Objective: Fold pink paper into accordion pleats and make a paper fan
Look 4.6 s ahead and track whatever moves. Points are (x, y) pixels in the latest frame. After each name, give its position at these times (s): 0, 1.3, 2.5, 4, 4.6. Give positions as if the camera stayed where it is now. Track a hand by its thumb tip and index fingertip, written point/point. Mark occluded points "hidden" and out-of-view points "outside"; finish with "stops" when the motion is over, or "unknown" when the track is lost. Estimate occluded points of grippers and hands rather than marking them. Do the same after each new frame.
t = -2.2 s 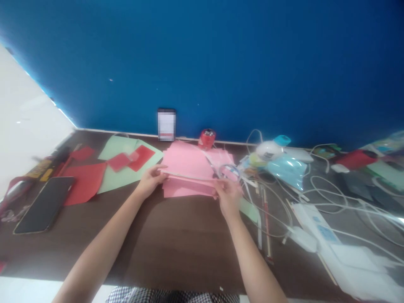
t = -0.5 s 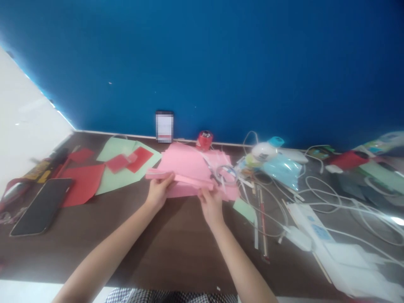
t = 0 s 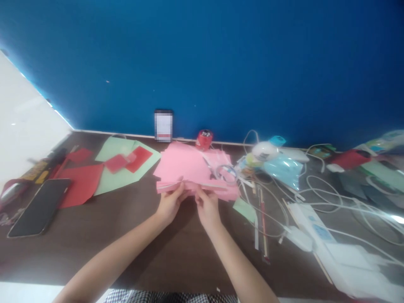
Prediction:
pleated pink paper: (191, 187) (189, 180) (188, 196) (181, 192) (182, 185)
left hand: (183, 184)/(181, 178) (165, 170)/(165, 171) (171, 177)/(164, 167) (179, 164)/(179, 166) (168, 153)/(178, 157)
right hand: (195, 186)/(200, 191) (211, 181)/(213, 180) (203, 197)/(198, 184) (189, 205)/(185, 212) (193, 202)/(191, 210)

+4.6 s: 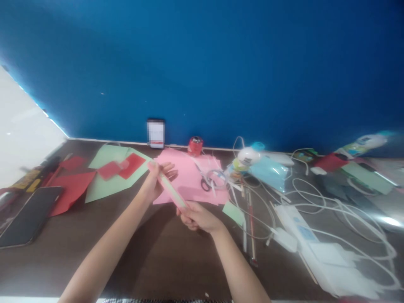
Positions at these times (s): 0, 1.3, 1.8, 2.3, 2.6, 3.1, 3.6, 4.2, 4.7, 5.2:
pleated pink paper: (170, 189) (170, 186) (172, 183) (179, 197) (180, 197) (181, 197) (185, 212) (181, 200) (167, 212) (163, 210)
left hand: (158, 159)/(168, 163) (172, 181)/(176, 175) (175, 182)/(179, 180) (168, 199)/(174, 198) (173, 198)/(177, 196) (176, 199)/(182, 193) (184, 202)/(187, 197) (169, 202)/(174, 201) (164, 210)/(160, 217) unknown
right hand: (180, 206)/(180, 214) (180, 205)/(180, 212) (186, 196)/(178, 202) (185, 200)/(182, 191) (187, 198)/(184, 197) (186, 198)/(185, 195) (189, 199)/(186, 195) (186, 200)/(186, 203) (177, 211)/(174, 204) (172, 219)/(175, 212)

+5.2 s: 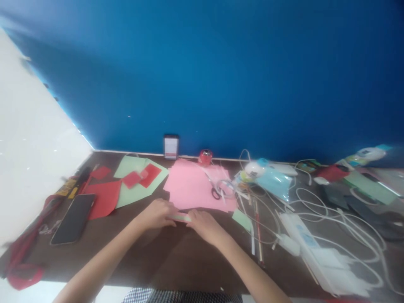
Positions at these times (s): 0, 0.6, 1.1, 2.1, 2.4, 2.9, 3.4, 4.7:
pleated pink paper: (180, 217) (183, 211) (184, 215) (183, 227) (183, 227) (183, 229) (183, 229) (182, 215)
right hand: (188, 225)/(191, 219) (192, 215)/(190, 208) (193, 225)/(189, 221) (194, 245)/(191, 242) (192, 247)/(190, 242) (194, 253)/(190, 254) (199, 244)/(191, 239) (197, 232)/(195, 233)

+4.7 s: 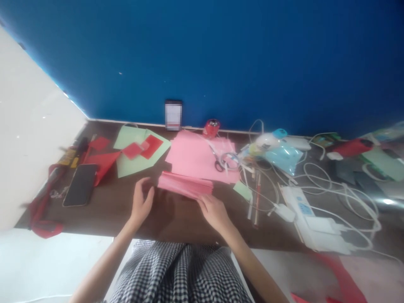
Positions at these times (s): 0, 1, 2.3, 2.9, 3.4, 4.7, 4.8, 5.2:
pleated pink paper: (186, 185) (209, 188) (178, 181) stops
left hand: (151, 189)/(149, 179) (198, 196)/(203, 189) (163, 188)/(166, 189) (159, 193)/(163, 191) (159, 191)/(161, 189) (153, 187)/(160, 189) (154, 188)/(161, 190) (159, 190)/(163, 191)
right hand: (200, 200)/(197, 201) (215, 203)/(205, 196) (193, 184)/(194, 186) (194, 189)/(193, 191) (193, 185)/(193, 188) (202, 188)/(198, 192) (203, 188)/(197, 192) (199, 193)/(196, 194)

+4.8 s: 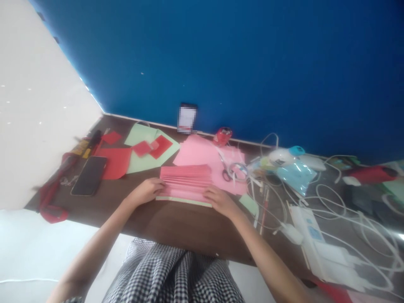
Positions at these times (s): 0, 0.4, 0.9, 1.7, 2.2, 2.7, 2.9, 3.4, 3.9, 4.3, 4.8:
left hand: (160, 189)/(166, 192) (164, 192)/(168, 193) (165, 195)/(167, 195) (167, 189)/(166, 192) (170, 190)/(170, 192) (176, 191)/(176, 193) (174, 191)/(175, 194) (171, 196)/(174, 197) (172, 192)/(177, 192) stops
right hand: (208, 196)/(202, 199) (204, 200)/(201, 200) (204, 199)/(201, 200) (201, 194)/(202, 198) (199, 195)/(199, 197) (194, 194)/(196, 197) (192, 193)/(194, 197) (197, 202)/(196, 202) (198, 196)/(195, 198) stops

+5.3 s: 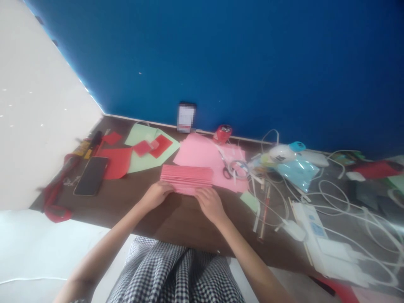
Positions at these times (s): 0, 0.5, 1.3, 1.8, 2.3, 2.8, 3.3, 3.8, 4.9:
pleated pink paper: (186, 179) (186, 180) (186, 180) (187, 182) (187, 185) (187, 187) (186, 190) (189, 187) (206, 195)
left hand: (172, 190)/(175, 192) (170, 191)/(175, 192) (172, 190)/(173, 192) (172, 189)/(174, 188) (173, 189)/(174, 191) (174, 184)/(173, 184) (170, 183)/(171, 178) (195, 180)/(196, 177) (209, 194)/(212, 195)
right hand: (197, 195)/(194, 194) (203, 196)/(201, 196) (202, 194)/(199, 195) (203, 193)/(197, 190) (204, 193)/(199, 192) (202, 189)/(197, 187) (202, 194)/(201, 196) (194, 199)/(192, 202) (214, 201)/(210, 188)

